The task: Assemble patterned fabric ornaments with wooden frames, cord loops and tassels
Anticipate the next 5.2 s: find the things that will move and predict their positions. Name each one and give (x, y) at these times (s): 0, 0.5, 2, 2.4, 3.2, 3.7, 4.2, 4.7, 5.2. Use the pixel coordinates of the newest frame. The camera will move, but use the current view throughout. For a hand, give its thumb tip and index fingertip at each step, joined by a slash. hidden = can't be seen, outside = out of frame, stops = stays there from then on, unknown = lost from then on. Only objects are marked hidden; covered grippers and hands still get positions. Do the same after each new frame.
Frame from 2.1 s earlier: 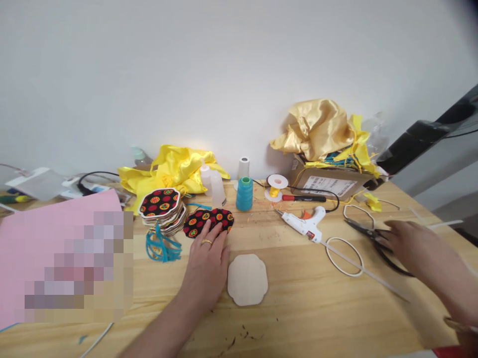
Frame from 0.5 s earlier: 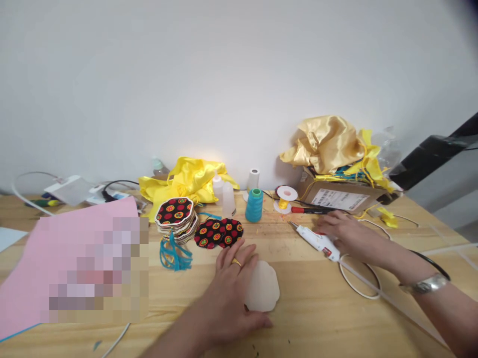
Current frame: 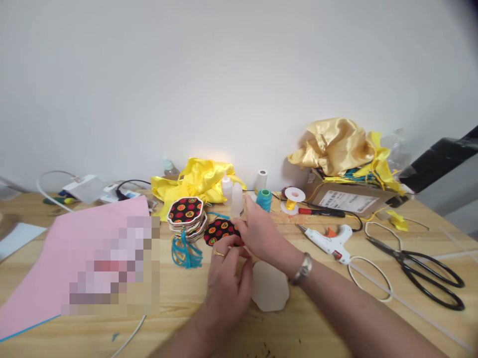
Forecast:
flat translucent glue bottle: (237, 200) (237, 196) (320, 251) (300, 250) (292, 253) (289, 255) (295, 250) (294, 249) (300, 245)
left hand: (247, 259)/(253, 257) (246, 261)/(250, 260) (265, 316)/(265, 244) (267, 306)/(259, 238) (265, 306)/(256, 236) (265, 305)/(256, 236) (267, 304)/(257, 237) (267, 302)/(259, 235) (266, 299)/(257, 233)
right hand: (238, 218)/(237, 202) (236, 202)/(236, 202) (295, 252)/(299, 233) (285, 259)/(292, 257) (274, 260)/(284, 256) (270, 261)/(281, 256) (278, 256)/(287, 256) (277, 256)/(286, 257) (283, 249)/(291, 252)

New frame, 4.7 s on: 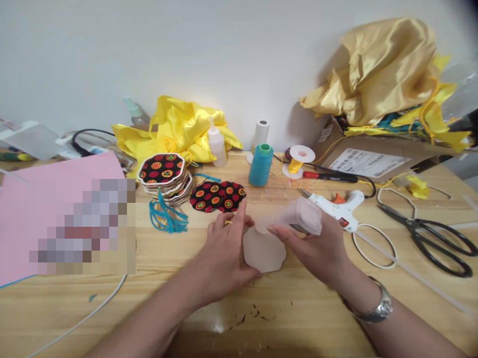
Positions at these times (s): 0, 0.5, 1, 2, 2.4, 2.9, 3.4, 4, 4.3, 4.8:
flat translucent glue bottle: (294, 216) (302, 212) (291, 217) (303, 209) (297, 213) (296, 212) (307, 208) (310, 214) (308, 216) (304, 218)
right hand: (272, 224)/(283, 224) (280, 216)/(290, 219) (267, 225)/(281, 226) (281, 213)/(292, 218) (274, 220)/(287, 223) (276, 218)/(289, 220) (286, 213)/(298, 216) (288, 218)/(298, 223) (287, 223)/(298, 228) (282, 226)/(295, 226)

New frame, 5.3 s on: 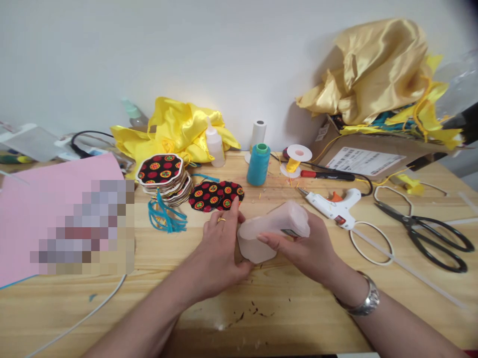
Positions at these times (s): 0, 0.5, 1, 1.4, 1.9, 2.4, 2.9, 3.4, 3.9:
flat translucent glue bottle: (278, 223) (274, 225) (275, 228) (277, 232) (275, 229) (277, 228) (286, 217) (278, 222) (294, 210)
right hand: (260, 234)/(273, 228) (257, 233)/(272, 230) (257, 239)/(272, 235) (260, 244)/(275, 244) (258, 241)/(274, 236) (260, 241)/(273, 235) (266, 227)/(281, 226) (261, 233)/(274, 225) (273, 216)/(286, 216)

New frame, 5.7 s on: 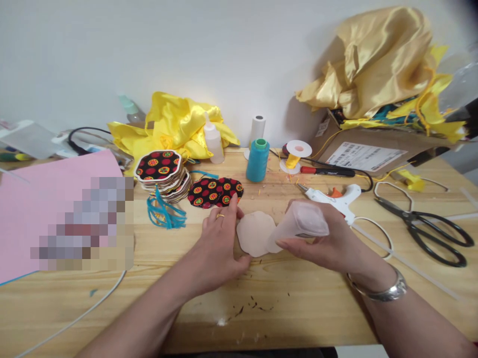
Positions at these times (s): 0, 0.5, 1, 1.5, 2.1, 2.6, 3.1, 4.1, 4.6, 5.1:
flat translucent glue bottle: (299, 223) (293, 231) (301, 220) (297, 223) (303, 207) (300, 209) (296, 210) (311, 203) (352, 192) (343, 155)
left hand: (248, 252)/(241, 197) (248, 251)/(242, 198) (247, 252)/(244, 198) (247, 251)/(243, 197) (247, 252)/(243, 197) (248, 252)/(242, 196) (247, 252)/(242, 194) (247, 253)/(243, 196) (243, 252)/(241, 195) (238, 252)/(238, 198)
right hand: (279, 241)/(292, 234) (273, 251)/(286, 240) (282, 236)/(295, 232) (279, 240)/(290, 234) (280, 219)/(294, 219) (278, 220)/(289, 220) (274, 222)/(288, 223) (289, 214)/(300, 211) (322, 197)/(337, 169) (355, 170)/(355, 138)

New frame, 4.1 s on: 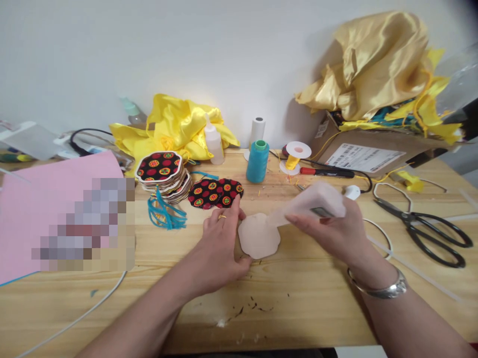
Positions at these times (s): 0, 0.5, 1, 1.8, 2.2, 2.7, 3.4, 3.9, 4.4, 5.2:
flat translucent glue bottle: (311, 204) (350, 192) (342, 156) (225, 147) (221, 141) (222, 145) (226, 149) stops
black patterned fabric piece: (226, 192) (226, 192) (226, 192) (226, 192) (226, 192) (226, 192) (224, 193) (218, 187) (245, 212) (245, 224)
left hand: (247, 253)/(243, 197) (243, 252)/(241, 195) (238, 253)/(238, 199) (224, 226)/(230, 204) (221, 228)/(231, 205) (224, 224)/(233, 214) (225, 205)/(226, 201) (201, 190)/(203, 185) (229, 202)/(237, 199) (233, 204)/(244, 199)
right hand: (288, 214)/(299, 212) (321, 197)/(335, 170) (353, 171)/(354, 139) (209, 159)/(214, 157) (222, 157)/(222, 157) (223, 165)/(222, 154) (267, 211)/(267, 220) (269, 210)/(269, 219) (269, 207)/(255, 194) (272, 221)/(257, 226)

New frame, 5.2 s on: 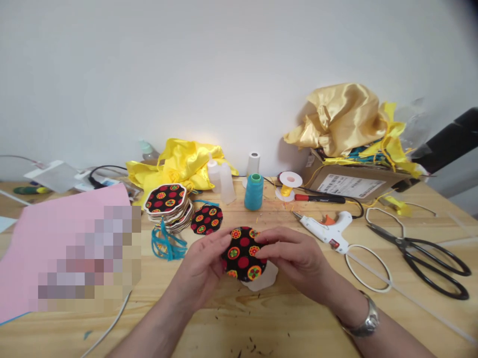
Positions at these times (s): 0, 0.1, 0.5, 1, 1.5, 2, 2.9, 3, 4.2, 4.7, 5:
black patterned fabric piece: (244, 254) (247, 251) (248, 247) (253, 247) (250, 262) (245, 271) (243, 272) (242, 273) (240, 283) (236, 286) (235, 289)
left hand: (233, 235)/(243, 229) (238, 242)/(241, 226) (239, 242)/(241, 226) (244, 245)/(249, 234) (248, 250)/(254, 242) (257, 263)/(253, 256) (252, 254)/(253, 256) (253, 255)/(253, 257) (255, 261)/(253, 270) (257, 271)/(254, 272) (257, 276)/(253, 278)
right hand: (269, 252)/(254, 258) (271, 246)/(256, 250) (265, 230)/(264, 247) (266, 239)/(271, 251) (264, 245)/(262, 258) (260, 257)/(251, 264) (260, 254)/(253, 254) (260, 256)/(252, 256) (261, 266)/(263, 277) (263, 274)/(269, 285) (265, 275)/(270, 286)

